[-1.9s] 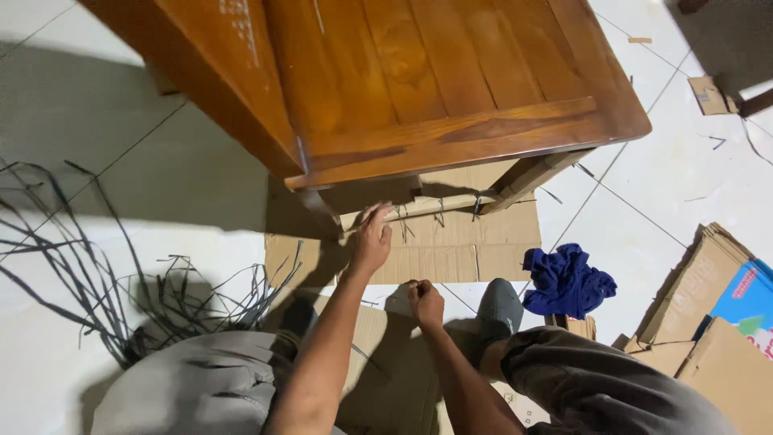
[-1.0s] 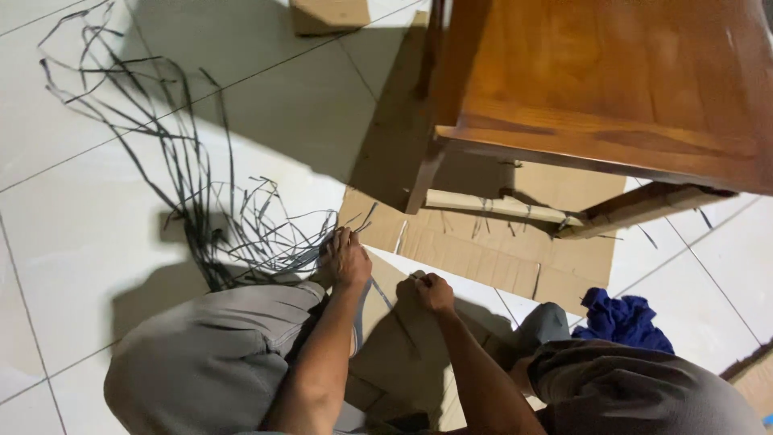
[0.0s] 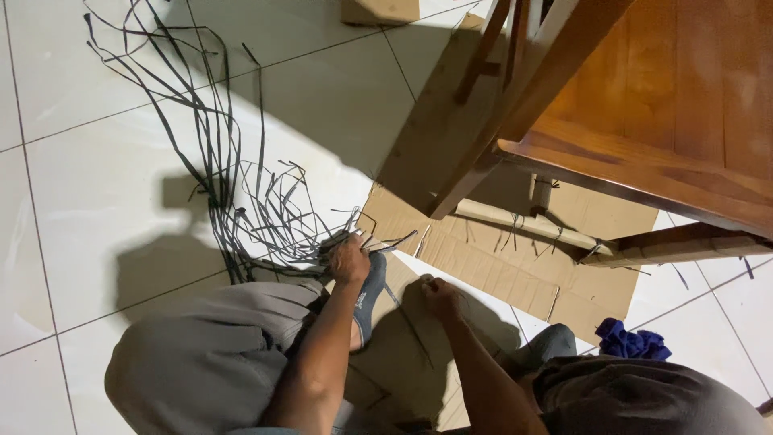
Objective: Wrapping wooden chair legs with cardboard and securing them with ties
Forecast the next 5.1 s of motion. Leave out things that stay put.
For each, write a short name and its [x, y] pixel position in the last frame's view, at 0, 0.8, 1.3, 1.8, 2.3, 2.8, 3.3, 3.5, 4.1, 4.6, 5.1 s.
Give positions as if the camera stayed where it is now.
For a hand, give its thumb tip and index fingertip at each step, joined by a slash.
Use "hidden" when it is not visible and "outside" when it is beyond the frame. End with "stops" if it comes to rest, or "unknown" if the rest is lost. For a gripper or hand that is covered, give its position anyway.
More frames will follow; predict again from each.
short black tie: [360, 226] [396, 205] [449, 257] [480, 228] [472, 213] hidden hidden hidden hidden hidden [473, 202]
left hand: [363, 249]/[359, 241] [403, 204]/[399, 203] [447, 269]/[443, 264] [467, 219]/[482, 201] [461, 197]/[476, 183] [468, 195]/[469, 180] [472, 192]/[467, 197] [481, 179]/[469, 185] [476, 182]/[474, 190] [474, 187]/[475, 192] [467, 200]/[471, 197]
right hand: [421, 286]/[429, 286] [430, 272]/[430, 275] [459, 245]/[456, 242] [479, 248]/[478, 250] [472, 224]/[469, 225] [464, 202]/[462, 198] [464, 202]/[462, 194] [465, 203]/[463, 196] [462, 207]/[458, 204] [461, 211]/[455, 214] [477, 200]/[470, 210]

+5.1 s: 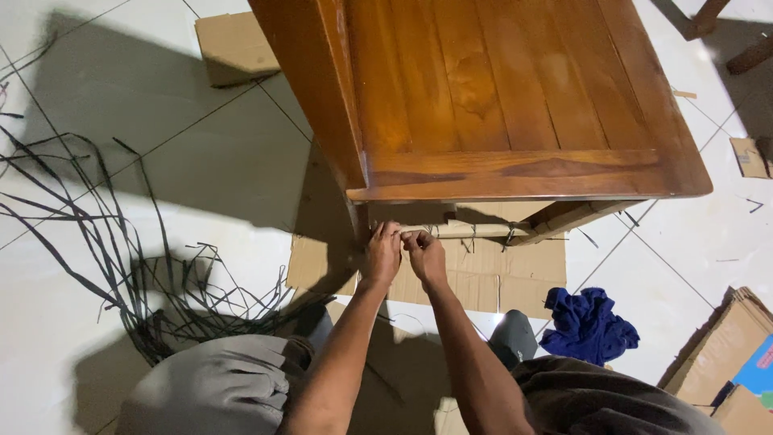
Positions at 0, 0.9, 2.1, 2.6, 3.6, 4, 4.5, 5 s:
left hand: [397, 235]/[399, 232] [399, 241]/[403, 237] [404, 234]/[404, 217] [402, 228]/[407, 221] [403, 226]/[401, 224] [402, 228]/[400, 225] [407, 228]/[412, 223] [407, 228]/[411, 226]
right hand: [405, 233]/[404, 244] [410, 213]/[411, 217] [409, 233]/[408, 232] [403, 244]/[400, 259] [411, 251]/[412, 250] [408, 241]/[410, 238] [408, 236]/[407, 234] [416, 231]/[414, 227]

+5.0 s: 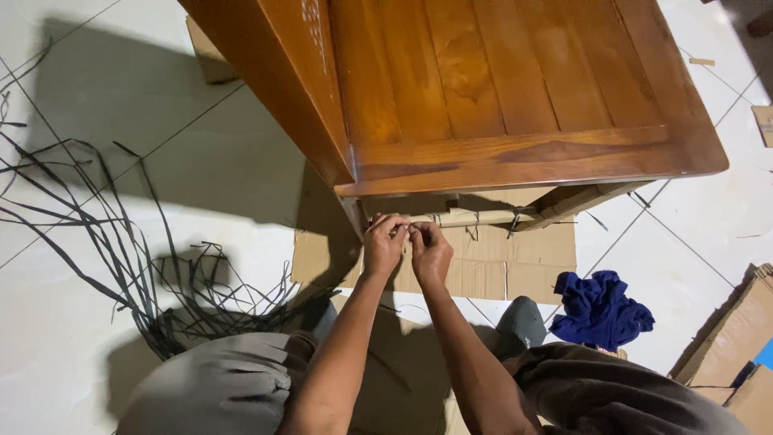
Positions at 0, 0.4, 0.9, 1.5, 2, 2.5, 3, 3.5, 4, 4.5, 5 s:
left hand: [406, 228]/[409, 225] [405, 229]/[410, 226] [405, 228]/[411, 225] [406, 225]/[410, 221] [397, 218]/[399, 219] [392, 213]/[395, 220] [392, 213]/[398, 220] [395, 219]/[400, 221] [397, 221]/[400, 220] [403, 230]/[408, 226] [401, 232]/[405, 226]
right hand: [415, 230]/[412, 227] [412, 227]/[420, 230] [412, 232]/[410, 230] [409, 234]/[410, 234] [406, 237]/[408, 236] [406, 238]/[405, 241] [404, 244]/[402, 246] [405, 233]/[404, 230] [402, 231]/[402, 229] [414, 232]/[411, 232] [411, 230]/[415, 229]

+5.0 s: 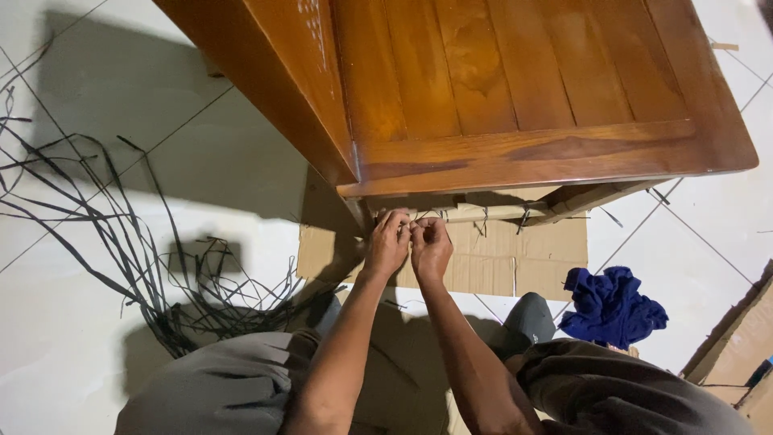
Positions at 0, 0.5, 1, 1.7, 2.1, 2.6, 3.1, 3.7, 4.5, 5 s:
wooden chair: [495, 87] [495, 87] [495, 87] [495, 87] [495, 87] [495, 87] [495, 87] [495, 87] [495, 87] [530, 93]
short black tie: [414, 219] [410, 221] [411, 221] [414, 219] [412, 220] [409, 221] [410, 221] [444, 237] stops
left hand: [406, 227]/[410, 222] [405, 227]/[408, 223] [405, 227]/[406, 222] [409, 229]/[410, 224] [405, 229]/[407, 224] [401, 220]/[404, 216] [402, 217]/[406, 211] [395, 242]/[407, 220] [341, 214]/[348, 220] [374, 210]/[365, 191]
right hand: [416, 225]/[421, 224] [413, 226]/[412, 223] [416, 227]/[412, 226] [416, 228]/[413, 228] [416, 227]/[413, 226] [414, 233]/[412, 234] [415, 241]/[411, 243] [422, 266]/[419, 269] [476, 237]/[527, 217] [493, 224]/[552, 206]

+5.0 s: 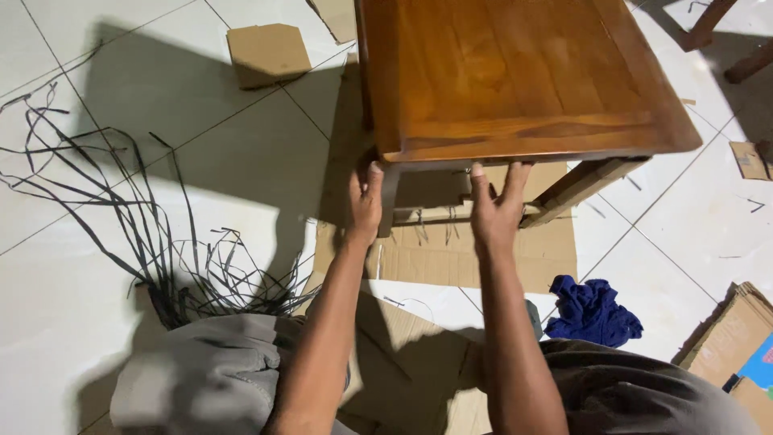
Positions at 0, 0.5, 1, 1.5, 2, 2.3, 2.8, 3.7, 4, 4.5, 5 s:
wooden chair: [501, 75] [521, 74] [529, 79] [533, 90] [506, 75] stops
folded cardboard strip: hidden hidden hidden hidden [583, 354] [583, 354] [583, 354] [581, 359] [609, 328] [654, 295] [598, 247]
dark blue cloth: [592, 309] [592, 309] [592, 309] [592, 309] [592, 309] [592, 309] [592, 309] [592, 309] [606, 259] [610, 281] [610, 281]
left hand: [378, 167]/[368, 159] [416, 157]/[404, 156] [432, 166]/[419, 165] [437, 177]/[427, 181] [450, 273]/[452, 276] [488, 299]/[488, 301] [512, 309]/[513, 310] [498, 314]/[497, 316] [515, 307]/[514, 310] [607, 283]/[606, 284] [579, 232]/[575, 218]
right hand: [476, 170]/[521, 161] [520, 168]/[549, 134] [431, 245]/[425, 237] [426, 281]/[423, 278] [451, 310]/[450, 305] [481, 315]/[480, 310] [511, 331]/[509, 322] [565, 359]/[567, 346] [583, 312]/[585, 306] [685, 299]/[687, 287] [621, 247]/[627, 241]

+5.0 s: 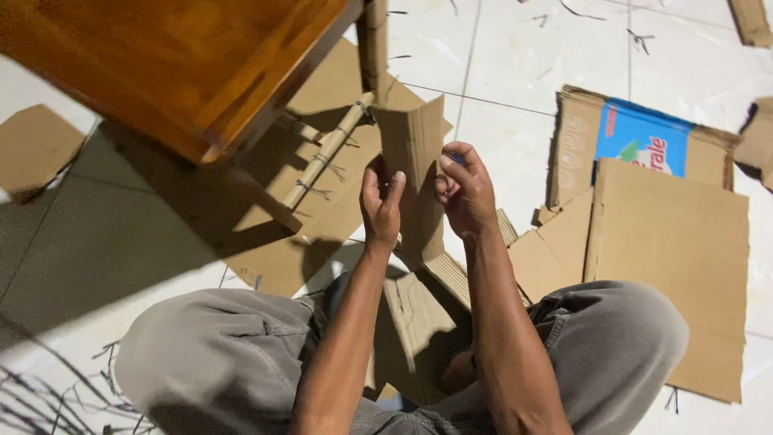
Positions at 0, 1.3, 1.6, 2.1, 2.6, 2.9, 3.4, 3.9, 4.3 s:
wooden chair: [193, 66] [193, 66] [193, 66] [193, 66] [270, 52] [264, 40] [259, 37] [255, 36] [271, 45]
folded cardboard strip: [414, 179] [259, 206] [272, 204] [262, 203] [268, 208] [272, 184] [280, 158] [297, 171] [310, 182]
left hand: [403, 169]/[397, 157] [290, 193]/[285, 206] [298, 198]/[278, 192] [283, 197]/[285, 186] [293, 183]/[252, 177] [298, 162]/[271, 148] [321, 142]/[282, 131] [295, 163]/[289, 148] [306, 172]/[306, 158]
right hand: [445, 158]/[450, 149] [284, 203]/[288, 193] [317, 226]/[318, 216] [416, 261]/[420, 260] [275, 145]/[303, 125] [265, 121]/[312, 95] [282, 88]/[304, 68] [310, 111]/[327, 89] [334, 130]/[341, 113]

